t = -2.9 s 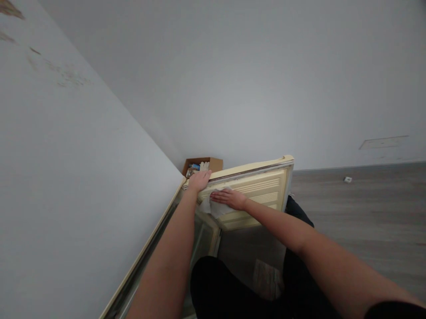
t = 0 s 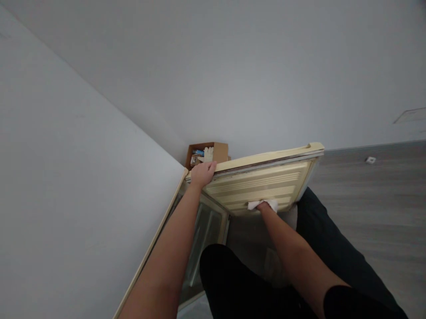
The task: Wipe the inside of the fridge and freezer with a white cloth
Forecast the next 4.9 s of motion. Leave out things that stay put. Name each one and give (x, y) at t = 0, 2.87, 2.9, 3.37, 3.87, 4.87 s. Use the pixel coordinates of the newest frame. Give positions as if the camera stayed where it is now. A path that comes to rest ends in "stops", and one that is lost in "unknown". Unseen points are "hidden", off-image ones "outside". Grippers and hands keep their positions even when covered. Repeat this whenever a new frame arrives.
white cloth: hidden hidden hidden hidden (278, 175) (285, 162)
cream ribbed freezer door: (256, 184) (257, 173) (257, 173) (249, 181) (252, 195) (265, 184)

